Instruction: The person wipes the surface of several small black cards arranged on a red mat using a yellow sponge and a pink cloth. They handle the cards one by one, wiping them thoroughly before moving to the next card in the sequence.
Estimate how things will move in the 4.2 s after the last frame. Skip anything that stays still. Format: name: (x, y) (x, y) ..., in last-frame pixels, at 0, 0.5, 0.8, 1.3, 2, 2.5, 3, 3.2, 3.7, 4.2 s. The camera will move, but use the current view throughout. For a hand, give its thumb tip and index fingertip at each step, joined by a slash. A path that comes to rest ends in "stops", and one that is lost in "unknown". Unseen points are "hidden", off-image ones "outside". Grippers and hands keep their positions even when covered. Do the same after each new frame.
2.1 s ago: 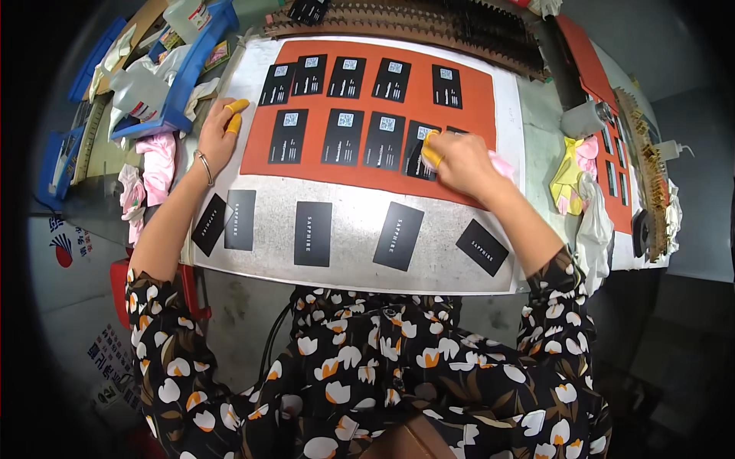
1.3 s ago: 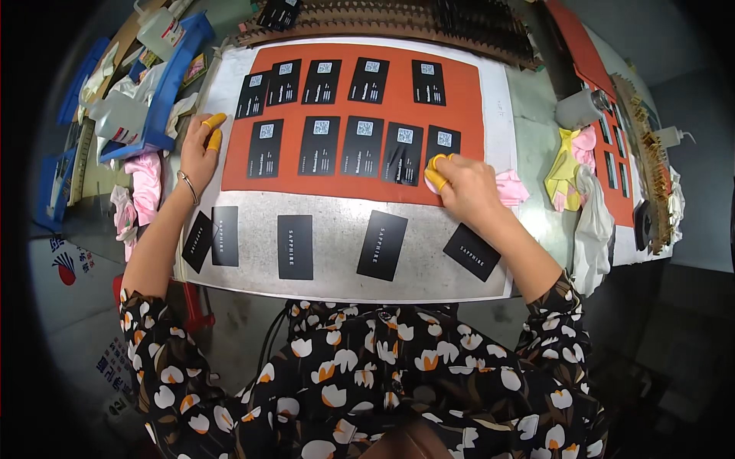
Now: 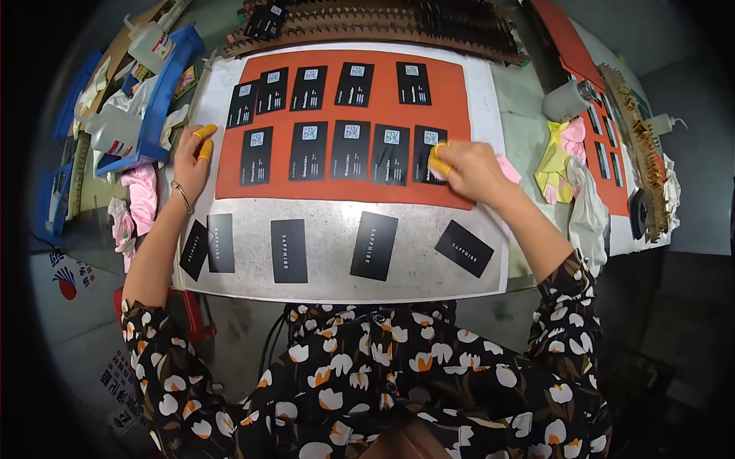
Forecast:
pink wiping cloth: (475, 169) (479, 177) (483, 169) (479, 158) (539, 170) (589, 110) (531, 98) (402, 115) (302, 111) (295, 121)
left hand: (206, 143)/(211, 130) (208, 143)/(212, 130) (207, 142)/(211, 129) (209, 142)/(212, 130) (206, 149)/(209, 138) (211, 154)/(214, 140) (236, 137)/(229, 127) (237, 152)/(232, 136) (253, 136)/(244, 101) (246, 125)/(248, 98)
right hand: (445, 160)/(442, 154) (450, 172)/(453, 170) (451, 166)/(451, 162) (443, 152)/(444, 149) (538, 127)/(544, 126) (585, 92)/(590, 92) (518, 81)/(523, 82) (395, 104)/(402, 103) (261, 119)/(270, 113) (255, 128)/(260, 123)

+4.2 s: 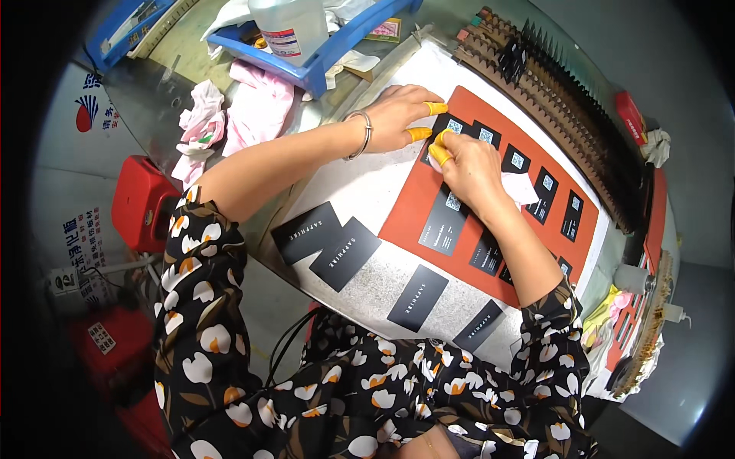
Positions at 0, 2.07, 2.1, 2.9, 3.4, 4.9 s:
pink wiping cloth: (482, 178) (495, 167) (495, 173) (497, 183) (497, 184) (560, 288)
left hand: (424, 131)/(447, 110) (428, 130)/(442, 110) (427, 131)/(441, 111) (423, 128)/(442, 109) (423, 128)/(441, 109) (547, 290)/(537, 264)
right hand: (440, 148)/(445, 147) (447, 150)/(457, 149) (446, 156)/(454, 154) (456, 158)/(459, 155) (459, 160)/(463, 157) (584, 268)/(577, 258)

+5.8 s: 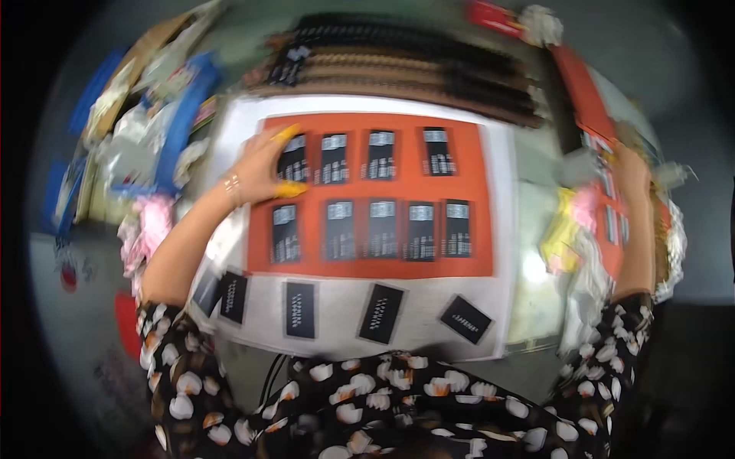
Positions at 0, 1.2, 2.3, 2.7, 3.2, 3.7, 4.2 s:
pink wiping cloth: (614, 164) (350, 170) (356, 158) (362, 159) (359, 153) (377, 151) (380, 166)
left hand: (296, 190)/(299, 126) (281, 155)/(290, 143) (274, 155)/(287, 144) (272, 156)/(287, 144) (272, 157)/(288, 144) (288, 144)/(300, 129) (315, 149)/(329, 137)
right hand: (610, 157)/(615, 152) (307, 171)/(308, 165) (315, 165)/(316, 160) (323, 171)/(323, 165) (319, 158)/(317, 153) (363, 148)/(371, 143) (344, 170)/(343, 166)

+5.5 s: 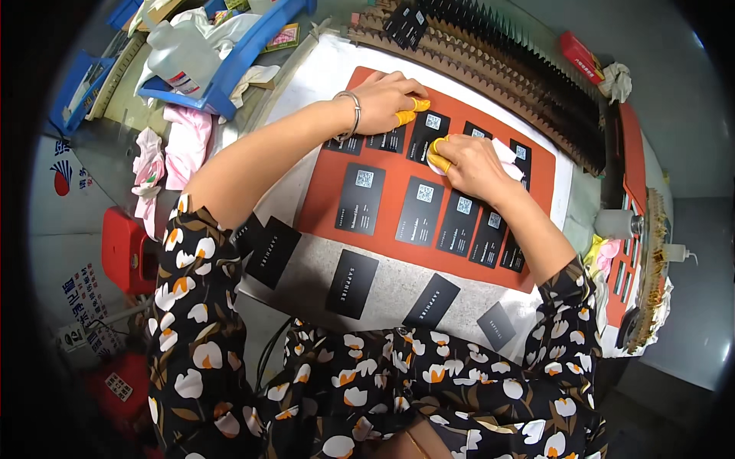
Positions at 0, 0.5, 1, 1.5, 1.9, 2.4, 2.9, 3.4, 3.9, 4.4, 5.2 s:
pink wiping cloth: (478, 161) (479, 165) (473, 164) (638, 245) (637, 241) (550, 206) (503, 179) (505, 167) (511, 169) (517, 175) (501, 172)
left hand: (402, 114)/(416, 111) (403, 115)/(414, 109) (403, 115)/(411, 111) (427, 138)/(448, 99) (460, 137)/(473, 112) (448, 123)/(463, 112) (445, 128)/(454, 125) (447, 126)/(458, 126) (444, 125)/(452, 125) stops
right hand: (448, 156)/(443, 150) (448, 158)/(448, 155) (432, 161)/(433, 159) (648, 209)/(643, 218) (638, 220)/(643, 218) (552, 195)/(552, 191) (469, 159)/(469, 156) (468, 155)/(472, 151) (481, 159)/(479, 154) (486, 160)/(484, 155) (467, 161)/(465, 156)

